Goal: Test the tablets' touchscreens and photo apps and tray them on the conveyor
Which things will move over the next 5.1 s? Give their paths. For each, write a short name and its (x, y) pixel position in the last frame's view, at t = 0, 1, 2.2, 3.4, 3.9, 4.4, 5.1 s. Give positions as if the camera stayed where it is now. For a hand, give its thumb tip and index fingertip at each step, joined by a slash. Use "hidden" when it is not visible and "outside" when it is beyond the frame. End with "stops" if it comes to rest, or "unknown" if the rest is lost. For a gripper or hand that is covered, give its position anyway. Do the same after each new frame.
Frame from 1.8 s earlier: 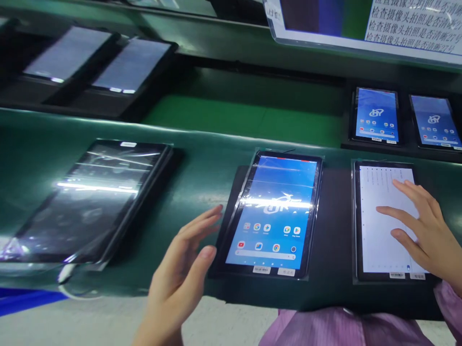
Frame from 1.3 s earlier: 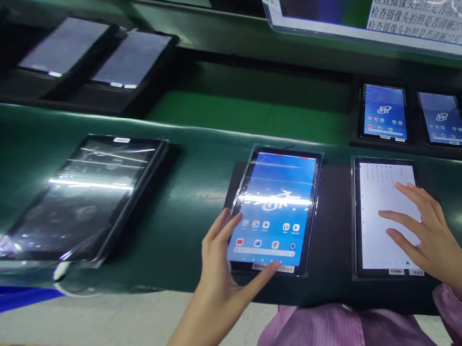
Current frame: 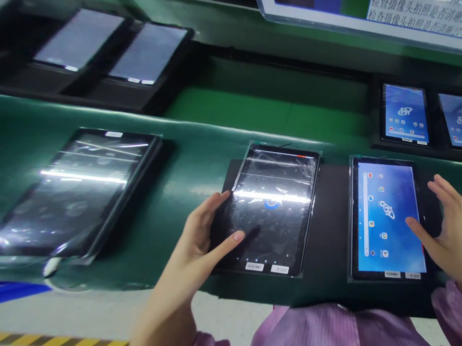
left hand: (241, 228)/(221, 194) (227, 217)/(218, 197) (242, 163)/(236, 145) (259, 155)/(250, 130) (234, 216)/(227, 176) (219, 246)/(208, 203) (231, 279)/(253, 276)
right hand: (407, 218)/(428, 183) (405, 210)/(420, 182) (389, 176)/(377, 173) (404, 176)/(386, 174) unknown

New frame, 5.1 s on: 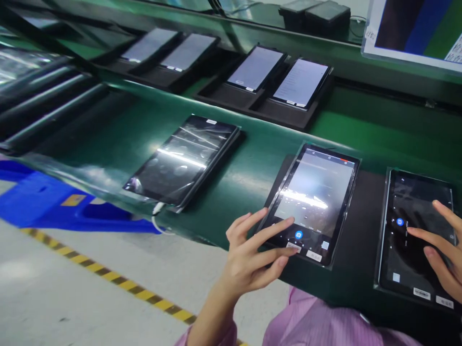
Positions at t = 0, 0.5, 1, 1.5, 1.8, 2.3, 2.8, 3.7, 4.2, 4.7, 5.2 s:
black tray with two tablets: (365, 231) (365, 231) (362, 226) (401, 183) (454, 141) outside stops
black tray with two tablets: (269, 88) (269, 88) (269, 88) (269, 88) (269, 88) (269, 88) (302, 83) (302, 98) (319, 127) (334, 195) (342, 226)
left hand: (280, 249)/(293, 253) (270, 243)/(274, 221) (282, 240)/(262, 197) unknown
right hand: (427, 246)/(409, 233) (450, 241)/(439, 227) (447, 304)/outside outside outside outside outside (363, 147)/(347, 152) (348, 167)/(349, 161) (400, 243)/(388, 216) unknown

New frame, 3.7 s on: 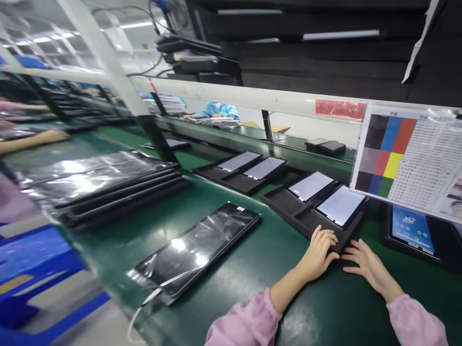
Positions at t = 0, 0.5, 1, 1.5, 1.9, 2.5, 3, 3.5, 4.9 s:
black tray with two tablets: (316, 207) (323, 224) (332, 293) outside outside (353, 343) stops
left hand: (339, 253)/(336, 249) (265, 223)/(266, 220) (238, 230)/(247, 229) (277, 284)/(273, 249) (292, 314)/(279, 261) (334, 301)/(340, 280) (313, 291)/(325, 275) (313, 301)/(322, 290) (329, 250)/(339, 236)
right hand: (358, 239)/(346, 242) (347, 260)/(348, 252) outside/(395, 331) unknown

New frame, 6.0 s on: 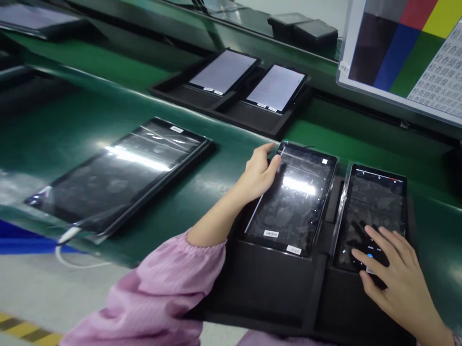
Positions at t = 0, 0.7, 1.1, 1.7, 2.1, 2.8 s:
left hand: (281, 155)/(277, 142) (276, 157)/(275, 142) (290, 220)/(289, 180) (294, 239)/(306, 194) (297, 246)/(310, 205) (311, 225)/(317, 205)
right hand: (367, 268)/(354, 256) (357, 270)/(343, 260) (352, 267)/(342, 261) (365, 258)/(351, 250) (373, 261)/(373, 231) (387, 247)/(393, 220)

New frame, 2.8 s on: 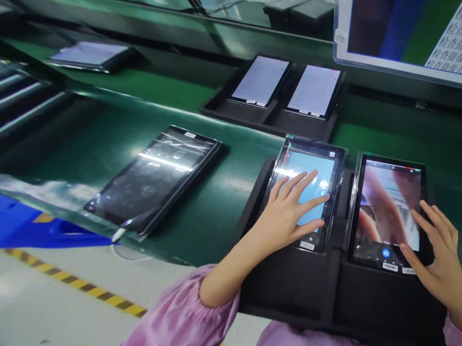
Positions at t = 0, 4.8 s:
right hand: (404, 241)/(410, 213) outside

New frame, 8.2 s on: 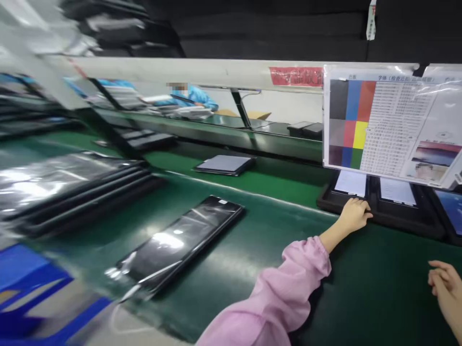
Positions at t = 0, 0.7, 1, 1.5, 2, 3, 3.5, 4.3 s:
black tray with two tablets: (375, 202) (338, 287) (338, 291) stops
right hand: (427, 269)/(427, 264) (408, 281)/(418, 251) (380, 296)/(389, 246) (385, 283)/(399, 240) (397, 279)/(404, 241) (410, 258)/(407, 251) (425, 258)/(425, 268) (427, 263)/(431, 271)

